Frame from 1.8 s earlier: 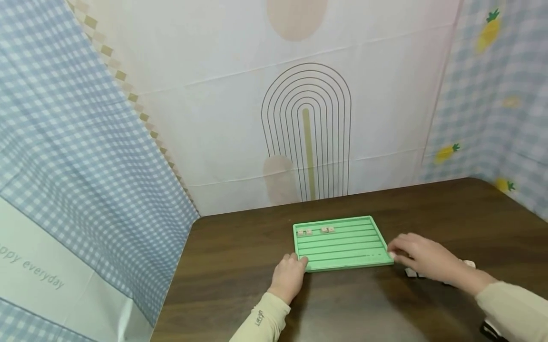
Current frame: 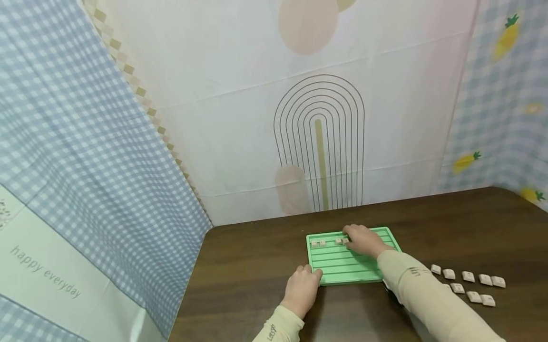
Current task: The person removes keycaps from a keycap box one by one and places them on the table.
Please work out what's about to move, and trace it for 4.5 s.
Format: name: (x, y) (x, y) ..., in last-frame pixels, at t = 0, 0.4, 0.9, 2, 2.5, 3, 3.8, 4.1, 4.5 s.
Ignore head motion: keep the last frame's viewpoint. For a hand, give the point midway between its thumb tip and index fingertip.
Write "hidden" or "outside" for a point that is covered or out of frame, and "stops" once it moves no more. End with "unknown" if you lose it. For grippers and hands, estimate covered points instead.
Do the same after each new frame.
small cream keycap: (345, 241) (346, 240) (368, 234) (448, 303) hidden hidden (446, 302) stops
small cream keycap: (338, 242) (338, 242) (338, 242) (338, 242) (338, 242) (337, 240) (382, 230) (450, 277) (461, 305)
right hand: (345, 240) (346, 241) (366, 238) (438, 296) (363, 242) (336, 239) (378, 234) (441, 277) (457, 307)

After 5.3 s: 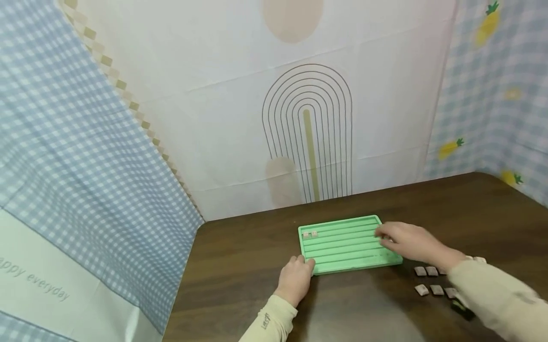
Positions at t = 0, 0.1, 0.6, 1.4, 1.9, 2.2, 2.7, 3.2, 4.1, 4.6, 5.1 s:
small cream keycap: (314, 234) (314, 234) (313, 234) (345, 225) (465, 288) (467, 299) stops
small cream keycap: (306, 235) (306, 235) (306, 235) (306, 235) (306, 235) (306, 235) (306, 235) (306, 235) (309, 229) (415, 235) (483, 300)
right hand: (378, 242) (356, 235) (314, 233) (345, 228) (461, 287) (467, 299) (441, 268) (321, 234) (310, 229) (409, 235) (476, 296)

